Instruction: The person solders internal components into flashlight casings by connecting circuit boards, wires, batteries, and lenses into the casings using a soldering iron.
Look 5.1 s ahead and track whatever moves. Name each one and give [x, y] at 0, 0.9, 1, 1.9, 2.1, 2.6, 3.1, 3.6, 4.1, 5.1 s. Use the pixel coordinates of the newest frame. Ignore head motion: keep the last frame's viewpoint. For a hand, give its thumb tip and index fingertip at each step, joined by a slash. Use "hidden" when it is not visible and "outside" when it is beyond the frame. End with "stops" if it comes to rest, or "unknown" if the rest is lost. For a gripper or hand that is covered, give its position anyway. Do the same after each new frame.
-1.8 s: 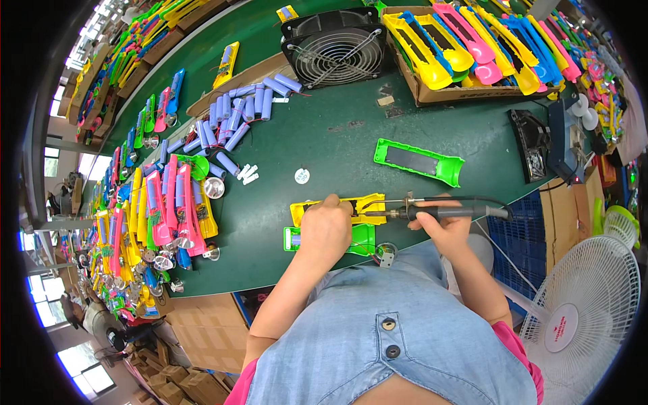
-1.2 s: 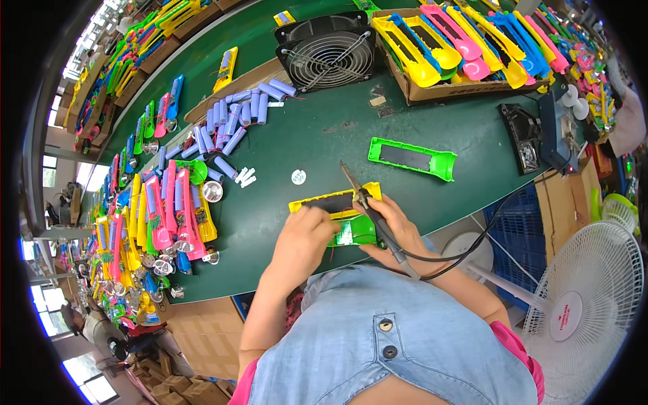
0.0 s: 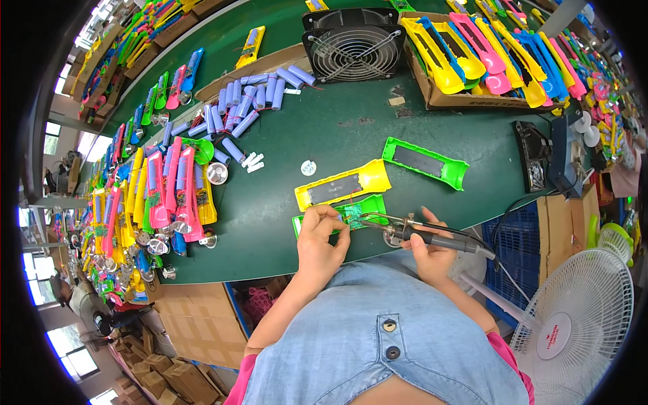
soldering iron: [425, 237] [429, 237] [429, 237] [427, 241] [428, 243] [428, 242] [427, 241] [436, 235] [459, 223] [494, 203]
yellow casing with solar panel: [342, 185] [342, 185] [342, 185] [342, 185] [342, 185] [342, 185] [342, 185] [342, 185] [343, 182] [187, 27]
green casing with battery: [344, 217] [343, 216] [343, 216] [340, 217] [340, 217] [340, 217] [340, 216] [340, 216] [343, 215] [201, 34]
left hand: [345, 231]/[343, 228] [344, 227]/[340, 225] [344, 227]/[340, 225] [333, 236]/[334, 229] [345, 236]/[348, 226] [345, 241]/[351, 225] [346, 241]/[351, 228] [346, 239]/[351, 228] [303, 186]/[308, 170] [193, 57]/[174, 52]
right hand: [411, 238]/[416, 224] [416, 235]/[422, 222] [417, 236]/[422, 223] [412, 242]/[417, 229] [413, 243]/[421, 230] [410, 244]/[416, 231] [407, 242]/[412, 229] [426, 234]/[428, 221] [439, 215]/[449, 203] [481, 192]/[492, 180]

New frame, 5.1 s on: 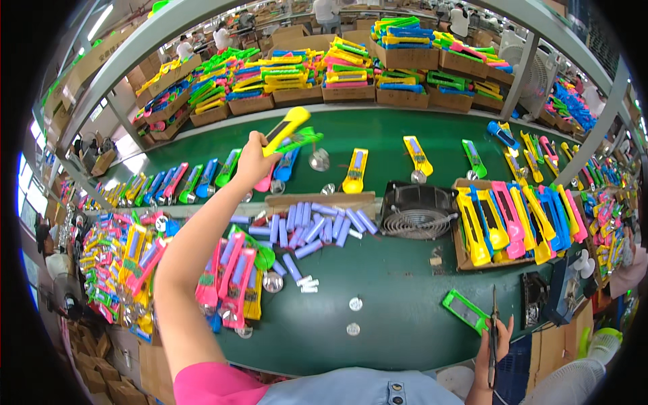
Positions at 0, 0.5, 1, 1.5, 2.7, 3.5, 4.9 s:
soldering iron: [493, 339] [522, 332] [526, 300] [522, 238] [424, 357] [417, 336] [438, 344]
yellow casing with solar panel: [285, 130] [273, 131] [310, 151] stops
green casing with battery: [294, 143] [282, 132] [314, 154] stops
pink casing with battery: [265, 178] [265, 178] [263, 158] [352, 343] [368, 355] stops
yellow casing with solar panel: [521, 216] [521, 216] [521, 216] [533, 215] [390, 336] [373, 335] [386, 337]
left hand: [277, 157]/[262, 143] [284, 154]/[262, 147] [257, 152]/[255, 129] [339, 338]/[329, 325] [355, 325]/[358, 324] [356, 332]/[356, 332] [354, 330]/[353, 331]
right hand: [484, 331]/[495, 322] [517, 323]/[525, 317] [519, 291]/[532, 281] [521, 233]/[528, 218] [415, 356]/[418, 345] [405, 337]/[406, 331] [420, 354]/[436, 333]

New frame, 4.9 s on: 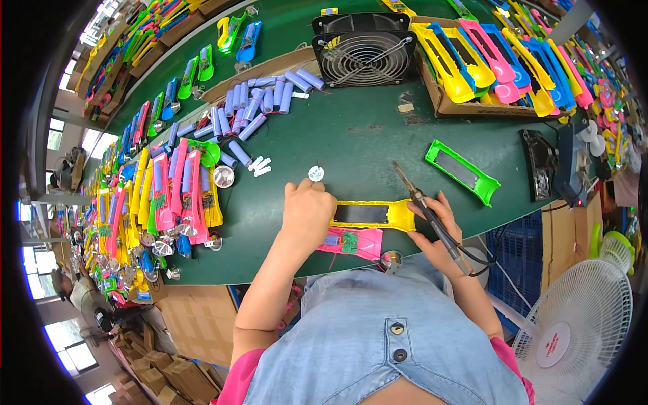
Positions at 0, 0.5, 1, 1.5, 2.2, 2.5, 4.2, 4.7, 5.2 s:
soldering iron: [431, 218] [434, 226] [408, 210] [408, 210] [437, 221] [432, 222] [436, 206] [443, 221] [403, 236]
yellow casing with solar panel: [364, 215] [364, 214] [355, 213] [355, 213] [366, 214] [365, 214] [357, 212] [352, 211] [350, 204]
left hand: [326, 213]/[325, 214] [325, 210]/[323, 214] [327, 211]/[326, 212] [327, 210]/[327, 213] [325, 211]/[323, 214] [324, 211]/[322, 214] [354, 214]/[354, 215] [353, 216]/[354, 214] [363, 217]/[359, 215]
right hand: [412, 232]/[424, 201] [416, 234]/[426, 215] [390, 213]/[389, 205] [388, 213]/[387, 206] [419, 232]/[433, 209] [410, 234]/[422, 205] [414, 212]/[413, 201] [427, 231]/[433, 210] [375, 257]/[395, 212]

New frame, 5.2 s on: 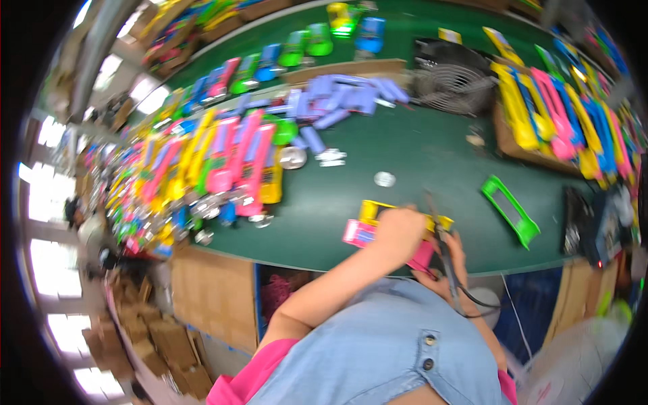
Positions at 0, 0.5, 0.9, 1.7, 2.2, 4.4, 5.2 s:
soldering iron: [446, 258] [438, 252] [439, 253] [463, 284] [467, 272] [466, 277] [462, 276]
pink casing with battery: [370, 237] [370, 237] [370, 237] [399, 235] stops
left hand: [414, 231]/[412, 229] [411, 228]/[409, 226] [399, 244]/[406, 239] [402, 248]/[402, 244] [398, 245]/[397, 242] [400, 251]/[405, 245] [399, 252]/[405, 244]
right hand: [414, 273]/[445, 234] [411, 275]/[436, 234] [412, 272]/[437, 230] [444, 278]/[458, 263] [452, 272]/[462, 258] [452, 275]/[460, 264] [448, 275]/[456, 264]

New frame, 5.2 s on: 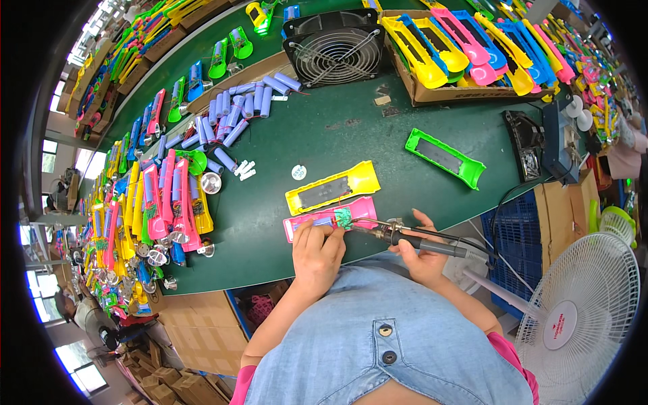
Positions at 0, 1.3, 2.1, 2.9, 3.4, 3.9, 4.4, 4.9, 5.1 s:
soldering iron: [413, 241] [462, 187] hidden [452, 195] [448, 193] [517, 84] [523, 100] [412, 231] [416, 204]
pink casing with battery: [332, 219] [327, 168] hidden hidden hidden hidden hidden hidden hidden
yellow casing with solar panel: [332, 188] [311, 191] [221, 33] [230, 21] stops
green casing with battery: [218, 59] [218, 59] [218, 59] [253, 179] [334, 225] [336, 234] [345, 239] stops
pink casing with solar panel: hidden [461, 34] [461, 34] [461, 34] [461, 34] [461, 34] [461, 54] [365, 207] [360, 208]
left hand: [338, 238]/[341, 229] [286, 207]/[261, 191] [245, 41]/[234, 42] [222, 169]/[216, 169] [350, 227]/[354, 217] [344, 219]/[349, 214] [326, 218]/[330, 208] [319, 214]/[322, 209] [328, 211]/[329, 211]
right hand: [397, 245]/[401, 231] [436, 190]/[459, 164] unknown

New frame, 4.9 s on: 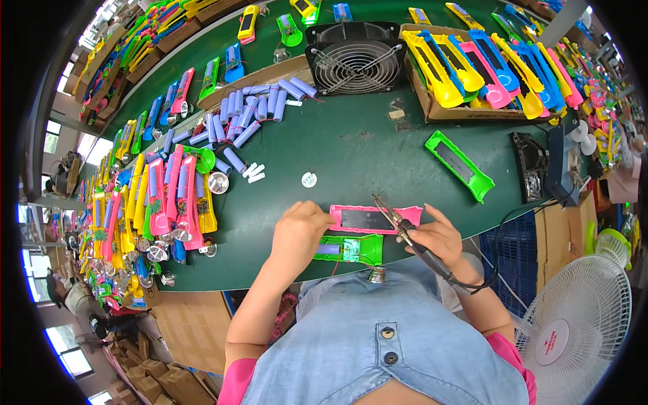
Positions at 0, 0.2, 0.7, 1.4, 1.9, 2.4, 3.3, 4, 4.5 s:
soldering iron: [417, 246] [423, 221] [412, 214] [437, 228] [438, 229] [417, 227] [434, 220] [438, 231] [380, 240]
pink casing with solar panel: [373, 220] [367, 220] [363, 220] [373, 222] [374, 221] [355, 219] [355, 220] [356, 220] [354, 214]
left hand: [327, 223]/[330, 219] [335, 221]/[336, 221] [335, 220]/[336, 220] [333, 219]/[334, 221] [337, 224]/[338, 222] [360, 236]/[365, 227] [351, 222]/[352, 221] stops
right hand: [409, 246]/[409, 235] [407, 224]/[406, 214] [395, 215]/[393, 210] [421, 234]/[434, 213] [412, 240]/[427, 210] [394, 236]/[407, 205] [417, 223]/[415, 213] [419, 235]/[420, 221] [368, 261]/[379, 219]

